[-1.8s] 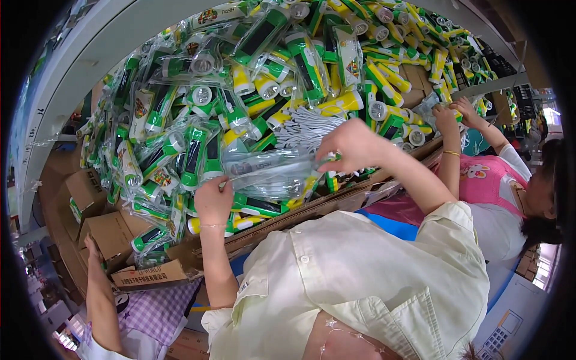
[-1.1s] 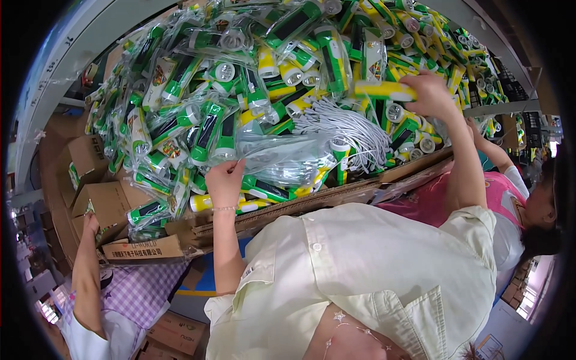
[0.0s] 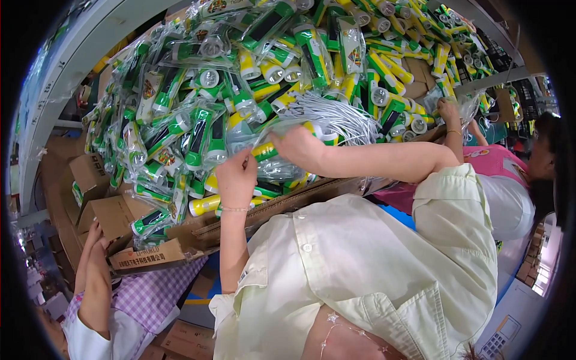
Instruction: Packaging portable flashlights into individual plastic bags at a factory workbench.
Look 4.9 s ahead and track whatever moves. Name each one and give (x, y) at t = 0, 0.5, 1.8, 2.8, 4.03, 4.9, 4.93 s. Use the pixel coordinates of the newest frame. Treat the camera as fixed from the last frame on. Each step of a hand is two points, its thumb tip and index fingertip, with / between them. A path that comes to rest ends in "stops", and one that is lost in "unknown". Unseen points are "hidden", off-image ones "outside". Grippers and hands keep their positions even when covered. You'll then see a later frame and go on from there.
yellow-green flashlight: (284, 142) (271, 148) (263, 151) (153, 146) (111, 162) hidden hidden
clear plastic bag: (277, 142) (271, 148) (258, 152) (153, 148) (108, 164) hidden hidden
clear plastic bag: hidden hidden hidden hidden (262, 159) (268, 172) (269, 171)
white USB cable: hidden (356, 153) (241, 152) hidden hidden hidden hidden
left hand: (249, 155)/(248, 150) (236, 156)/(241, 163) (237, 167)/(237, 162) (117, 180)/(117, 180) (87, 200)/(87, 199) (263, 157)/(261, 152) (263, 159)/(261, 154)
right hand: (295, 151)/(276, 137) (374, 157)/(375, 156) (259, 137)/(261, 132) (204, 142)/(194, 119) (258, 145)/(263, 137) (271, 152)/(270, 149) (271, 154)/(271, 151)

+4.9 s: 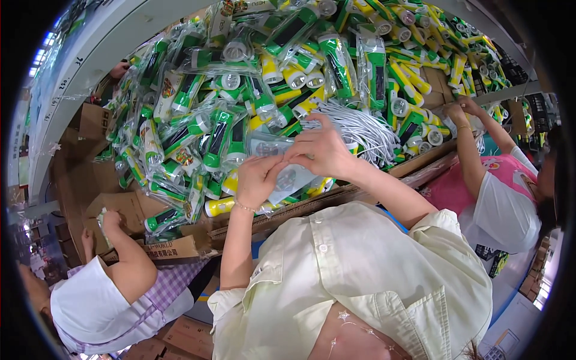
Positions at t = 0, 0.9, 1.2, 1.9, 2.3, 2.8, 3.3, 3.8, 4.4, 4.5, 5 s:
yellow-green flashlight: (271, 67) (271, 67) (279, 74) (296, 91) (300, 113) (275, 169) (283, 154) (278, 151) (270, 154) (272, 154) (278, 149)
clear plastic bag: (288, 175) (283, 177) (298, 178) (297, 168) (295, 168) (270, 152) (283, 154) (280, 152) (275, 154) (277, 154) (283, 148)
white USB cable: hidden hidden hidden hidden hidden hidden hidden (338, 96) (265, 142) (266, 143) (252, 142)
left hand: (284, 164)/(283, 159) (244, 183)/(237, 183) (255, 180)/(252, 179) (257, 170)/(252, 175) (260, 163)/(254, 171) (259, 167)/(260, 163) (248, 162)/(248, 162) (251, 164)/(251, 164) (248, 164)/(250, 162) (247, 163)/(249, 161) (252, 165)/(254, 164)
right hand: (293, 160)/(293, 157) (311, 159)/(314, 151) (263, 73)/(266, 55) (299, 105)/(300, 94) (301, 128)/(301, 104) (292, 167)/(274, 152) (309, 144)/(303, 131) (360, 94)/(358, 90) (289, 142)/(286, 139) (296, 138)/(292, 134) (254, 130)/(257, 122)

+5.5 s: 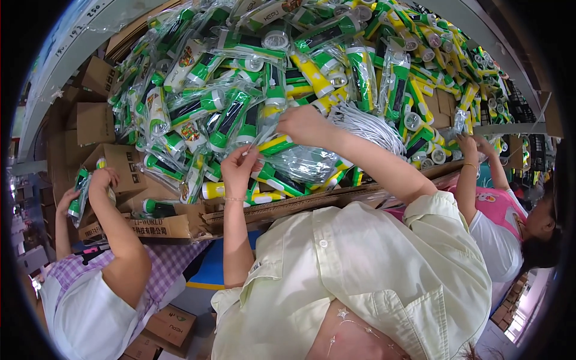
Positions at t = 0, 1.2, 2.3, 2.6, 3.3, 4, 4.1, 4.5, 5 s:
yellow-green flashlight: (283, 142) (124, 116) hidden hidden hidden hidden hidden hidden hidden
clear plastic bag: (277, 141) (122, 117) hidden hidden hidden hidden hidden hidden hidden
bagged green flashlight: (396, 85) (395, 70) (307, 45) (134, 75) hidden hidden hidden hidden hidden
bagged green-yellow flashlight: (363, 78) (363, 78) (266, 65) (114, 111) hidden hidden hidden hidden hidden
bagged flashlight with black panel: hidden hidden hidden hidden hidden (310, 64) (310, 64) (303, 59) (138, 97)
left hand: (252, 150)/(255, 147) (87, 123)/(82, 123) (295, 65)/(284, 56) (127, 103)/(131, 102) (306, 34)/(311, 21) (124, 105)/(127, 81) (125, 92)/(124, 69) (260, 39)/(272, 24) (126, 74)/(121, 49)
right hand: (283, 136)/(282, 134) (379, 79)/(399, 71) (298, 73)/(312, 39) (138, 112)/(148, 72) (318, 48)/(338, 46) (149, 114)/(154, 79) (166, 106)/(168, 73) (297, 74)/(317, 62) (128, 102)/(145, 48)

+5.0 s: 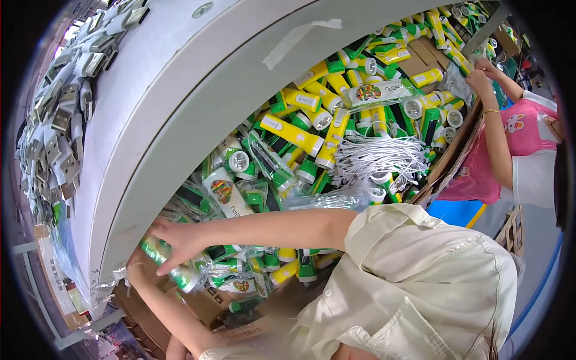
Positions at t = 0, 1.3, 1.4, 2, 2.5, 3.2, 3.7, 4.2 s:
clear plastic bag: hidden hidden hidden hidden (332, 209) (326, 217) (325, 217) (334, 237)
left hand: (146, 237)/(125, 221) (315, 222)/(308, 212) (315, 219)/(310, 211) (310, 216)/(306, 211) (311, 220)/(303, 208) (305, 209)/(299, 198) (307, 208)/(301, 207) (320, 220)/(316, 216)
right hand: (167, 271)/(144, 222) (255, 63)/(252, 52) (273, 43)/(267, 35) (271, 56)/(273, 47) (302, 112)/(300, 92) (316, 198)/(312, 193) (314, 200)/(311, 199) (325, 215)/(324, 215)

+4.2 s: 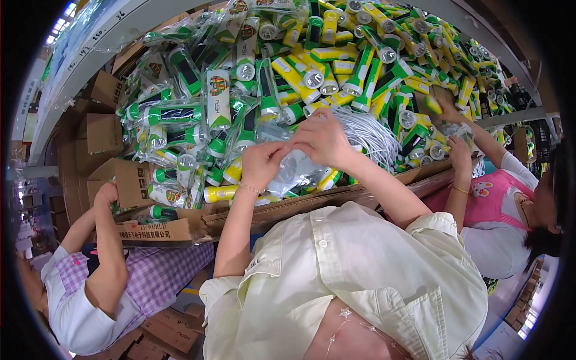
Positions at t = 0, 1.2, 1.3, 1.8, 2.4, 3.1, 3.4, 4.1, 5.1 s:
yellow-green flashlight: (320, 72) (316, 80) (315, 78) (309, 149) (290, 149) (292, 149) (292, 149) (287, 149) (212, 126)
clear plastic bag: (292, 171) (297, 159) (297, 158) (300, 168) (286, 150) (291, 152) (291, 152) (288, 151) (211, 128)
white USB cable: hidden hidden hidden hidden hidden (360, 118) (319, 42) (281, 138) hidden
left hand: (287, 150)/(286, 146) (268, 166)/(265, 170) (270, 168)/(267, 174) (273, 152)/(272, 154) (266, 156)/(264, 149) (260, 156)/(260, 166) (262, 153)/(264, 166) (262, 155)/(265, 155) (158, 130)/(159, 132)
right hand: (296, 145)/(296, 143) (298, 91)/(310, 77) (304, 89)/(314, 75) (304, 160)/(296, 145) (309, 153)/(303, 142) (374, 122)/(375, 121) (367, 79)/(362, 72) (315, 137)/(315, 132) (288, 109)/(286, 105)

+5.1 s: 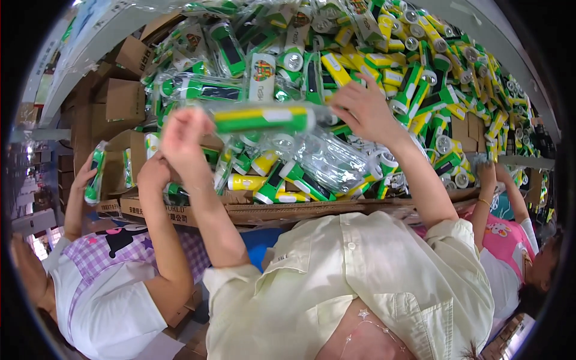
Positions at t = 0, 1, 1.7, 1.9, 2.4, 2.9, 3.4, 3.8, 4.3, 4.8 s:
yellow-green flashlight: (407, 90) (407, 90) (407, 90) (407, 90) (405, 89) (395, 117) (313, 163) (334, 156) (337, 153) (315, 159)
clear plastic bag: hidden (333, 165) (328, 170) (329, 166) (331, 166) (336, 165) (313, 151) (331, 155) (334, 154) (325, 168)
white USB cable: hidden hidden hidden hidden hidden hidden hidden hidden (393, 126) (276, 158)
left hand: (196, 109)/(196, 112) (327, 153)/(328, 147) (317, 172)/(314, 168) (293, 164)/(289, 159) (293, 158)/(288, 159) (306, 155)/(297, 160) (291, 161)/(293, 153) (311, 158)/(310, 155) (301, 154)/(301, 163) (304, 151)/(304, 158)
right hand: (338, 112)/(337, 107) (337, 149)/(338, 144) (355, 180)/(347, 175) (371, 174)/(371, 172) (391, 83)/(404, 82) (378, 138)/(377, 115) (344, 167)/(331, 151) (348, 163)/(342, 148) (407, 127)/(410, 125) (345, 148)/(339, 140)

